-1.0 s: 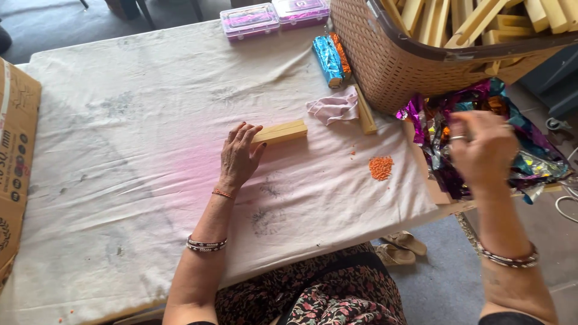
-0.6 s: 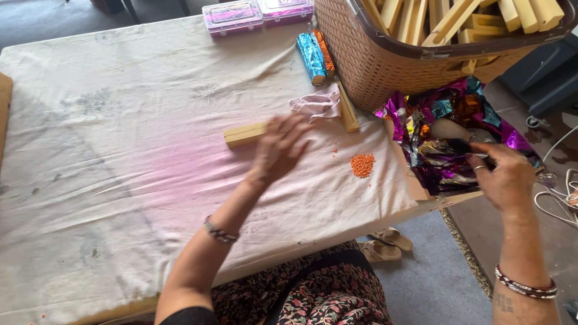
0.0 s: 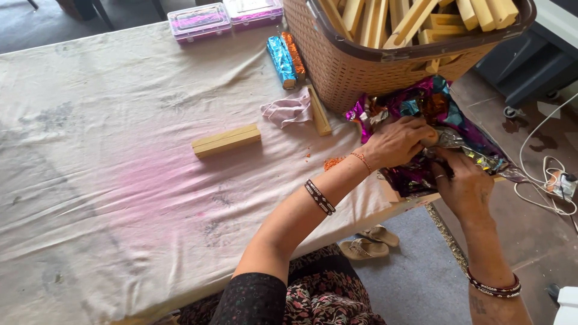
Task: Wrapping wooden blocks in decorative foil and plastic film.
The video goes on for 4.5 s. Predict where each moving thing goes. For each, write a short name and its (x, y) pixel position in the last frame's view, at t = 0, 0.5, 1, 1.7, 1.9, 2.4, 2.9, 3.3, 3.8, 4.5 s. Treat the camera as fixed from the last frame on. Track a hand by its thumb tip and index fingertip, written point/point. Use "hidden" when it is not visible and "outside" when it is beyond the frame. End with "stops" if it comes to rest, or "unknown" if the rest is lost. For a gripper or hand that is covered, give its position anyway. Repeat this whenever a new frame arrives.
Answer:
magenta and silver foil sheet: (461, 149) (459, 149) (460, 153) (458, 157) (463, 158) (464, 165) (487, 180) (506, 269) (416, 243) (317, 196)
blue foil sheet: hidden hidden hidden hidden hidden hidden hidden (470, 305) (366, 254) (284, 246)
left hand: (425, 146)/(434, 136) (418, 145)/(419, 121) (421, 141)/(416, 119) (422, 138)/(417, 117) (425, 138)/(425, 116) (419, 146)/(430, 123) (414, 141)/(423, 121) (419, 147)/(429, 119) (404, 181)/(412, 159) (293, 181)/(297, 171)
right hand: (435, 165)/(438, 149) (445, 171)/(432, 157) (453, 172)/(440, 164) (456, 184)/(445, 174) (461, 186)/(449, 177) (451, 188)/(444, 181) (507, 215)/(485, 199) (542, 249)/(536, 228) (440, 208)/(436, 195) (340, 167)/(341, 162)

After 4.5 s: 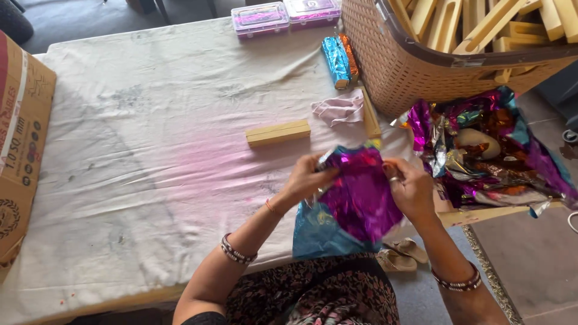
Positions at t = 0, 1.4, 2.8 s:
magenta and silver foil sheet: (359, 191) (335, 113) (344, 133)
blue foil sheet: (323, 235) (322, 216) (322, 216)
thin grooved wooden piece: (369, 113) hidden (367, 99)
pale pink cloth: (338, 109) hidden (341, 94)
left hand: (338, 174)/(341, 166) (322, 165)/(343, 143) (332, 143)/(334, 131)
right hand: (386, 166)/(386, 161) (360, 116)/(362, 109) (366, 111)/(375, 103)

